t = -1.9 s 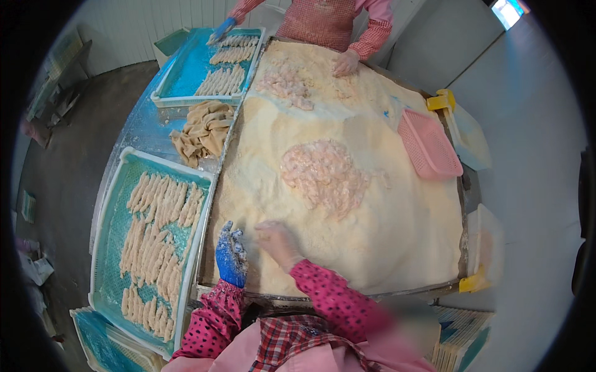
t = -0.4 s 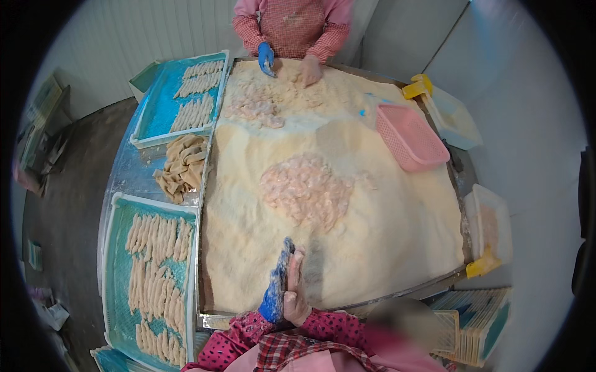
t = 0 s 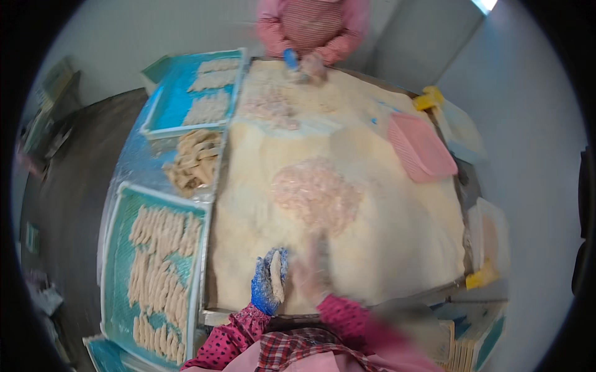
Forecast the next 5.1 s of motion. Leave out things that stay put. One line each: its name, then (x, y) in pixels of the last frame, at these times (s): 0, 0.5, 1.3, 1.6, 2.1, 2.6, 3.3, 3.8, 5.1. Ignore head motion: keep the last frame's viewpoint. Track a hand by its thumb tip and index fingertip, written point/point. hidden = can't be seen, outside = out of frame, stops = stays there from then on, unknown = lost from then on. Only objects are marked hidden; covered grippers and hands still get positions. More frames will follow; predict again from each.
breaded chicken strip: (277, 276) (131, 319) hidden hidden hidden hidden hidden hidden hidden
breaded chicken strip: hidden (352, 233) (314, 264) (326, 267) (318, 259) (321, 272) (143, 251) (141, 256) hidden
breaded chicken strip: hidden hidden hidden hidden hidden hidden (361, 221) (371, 224) (317, 261)
left hand: (267, 264)/(277, 250) (113, 308)/(115, 299) (295, 275)/(296, 247) (281, 268)/(275, 237) (303, 267)/(303, 253) (317, 267)/(318, 259) (130, 247)/(137, 242) (129, 245)/(131, 236) (313, 255)/(317, 246)
right hand: (299, 258)/(318, 235) (352, 236)/(355, 229) (318, 268)/(325, 254) (338, 281)/(333, 269) (337, 267)/(338, 251) (332, 261)/(336, 243) (357, 223)/(364, 218) (368, 222)/(369, 221) (359, 252)/(362, 240)

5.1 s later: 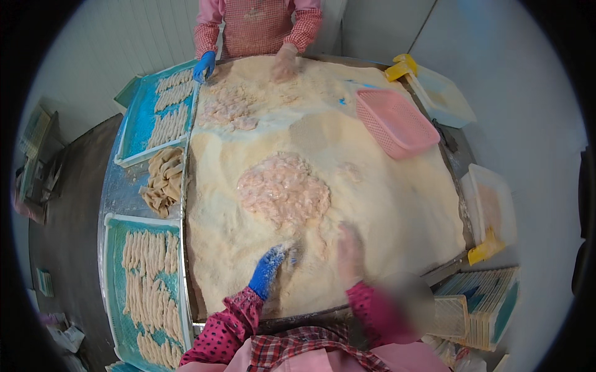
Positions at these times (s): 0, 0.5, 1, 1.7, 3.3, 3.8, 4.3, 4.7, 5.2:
breaded chicken strip: (290, 259) (232, 257) (131, 247) hidden hidden hidden hidden hidden hidden
breaded chicken strip: hidden hidden (344, 239) (307, 243) (128, 281) (128, 294) hidden hidden hidden
breaded chicken strip: hidden hidden hidden hidden (340, 213) (348, 212) (329, 256) (310, 259) (288, 258)
left hand: (284, 255)/(288, 244) (212, 245)/(223, 233) (119, 238)/(120, 229) (291, 275)/(289, 254) (116, 278)/(114, 269) (116, 285)/(123, 280) (122, 295)/(122, 287) (270, 284)/(274, 269) (262, 255)/(273, 249)
right hand: (331, 243)/(333, 230) (310, 237)/(331, 213) (338, 238)/(339, 236) (337, 216)/(342, 209) (337, 217)/(338, 209) (340, 213)/(342, 208) (323, 261)/(321, 249) (324, 265)/(320, 251) (313, 258)/(310, 252)

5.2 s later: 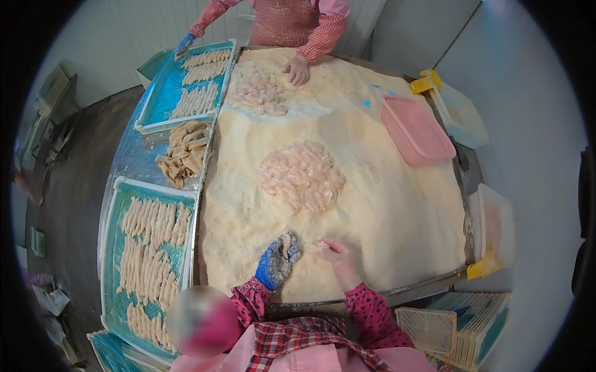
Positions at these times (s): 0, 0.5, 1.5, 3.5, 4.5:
breaded chicken strip: (300, 246) (293, 248) (254, 249) (142, 286) hidden
left hand: (276, 239)/(287, 234) (275, 244)/(293, 238) (240, 239)/(257, 231) (131, 285)/(135, 271) (337, 190)/(331, 166)
right hand: (325, 248)/(322, 243) (316, 252)/(313, 243) (270, 253)/(272, 229) (290, 248)/(294, 217) (378, 207)/(390, 186)

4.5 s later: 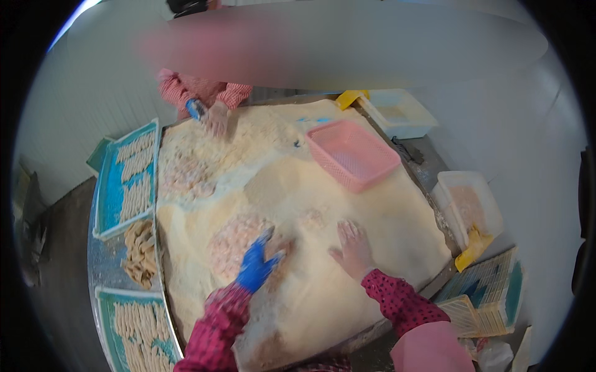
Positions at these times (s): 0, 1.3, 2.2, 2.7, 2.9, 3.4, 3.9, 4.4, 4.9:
breaded chicken strip: hidden hidden hidden (276, 319) (283, 312) (228, 333) outside hidden hidden
breaded chicken strip: hidden hidden hidden outside outside outside outside outside (236, 362)
left hand: (280, 256)/(267, 232) (261, 333)/(257, 317) (242, 320)/(238, 307) (273, 330)/(268, 317) (270, 321)/(265, 310) (218, 337)/(223, 321) outside (223, 347)/(221, 331) (232, 320)/(235, 313)
right hand: (333, 250)/(339, 225) (308, 303)/(312, 296) (298, 307)/(296, 295) (314, 295)/(312, 284) (310, 306)/(303, 294) (232, 340)/(220, 320) (258, 313)/(252, 310) (304, 312)/(300, 302) (287, 317)/(282, 306)

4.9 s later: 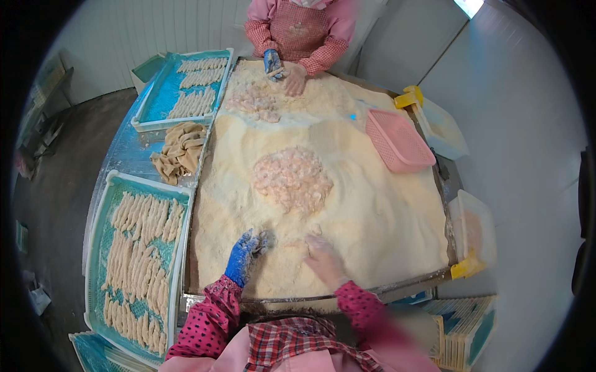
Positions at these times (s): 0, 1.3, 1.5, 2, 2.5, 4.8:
breaded chicken strip: (292, 245) (192, 246) (102, 279) (112, 294) hidden hidden
breaded chicken strip: hidden hidden (303, 178) (303, 207) (318, 248) (95, 307)
left hand: (256, 239)/(260, 233) (204, 237)/(209, 231) (96, 276)/(100, 268) (96, 287)/(100, 281) (291, 262)/(294, 246) (93, 293)/(91, 287)
right hand: (308, 253)/(307, 242) (287, 194)/(290, 180) (305, 180)/(305, 174) (300, 206)/(301, 207) (321, 255)/(322, 247) (310, 187)/(311, 181)

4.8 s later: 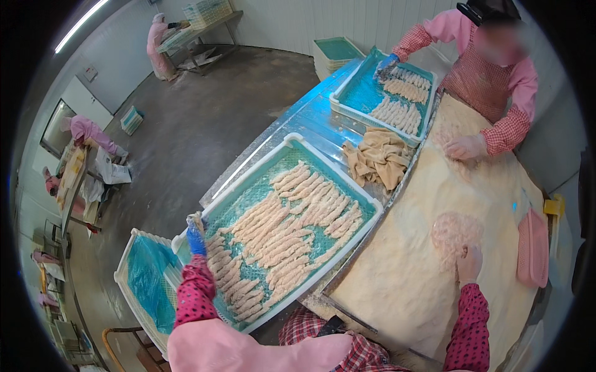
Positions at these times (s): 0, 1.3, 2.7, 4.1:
breaded chicken strip: (463, 251) (413, 296) (419, 297) (216, 227)
left hand: (208, 215)/(209, 208) (404, 293)/(414, 295) (411, 276)/(423, 277) (216, 220)/(208, 208)
right hand: (471, 256)/(474, 252) (459, 314)/(464, 307) (419, 290)/(430, 269) (454, 290)/(455, 289)

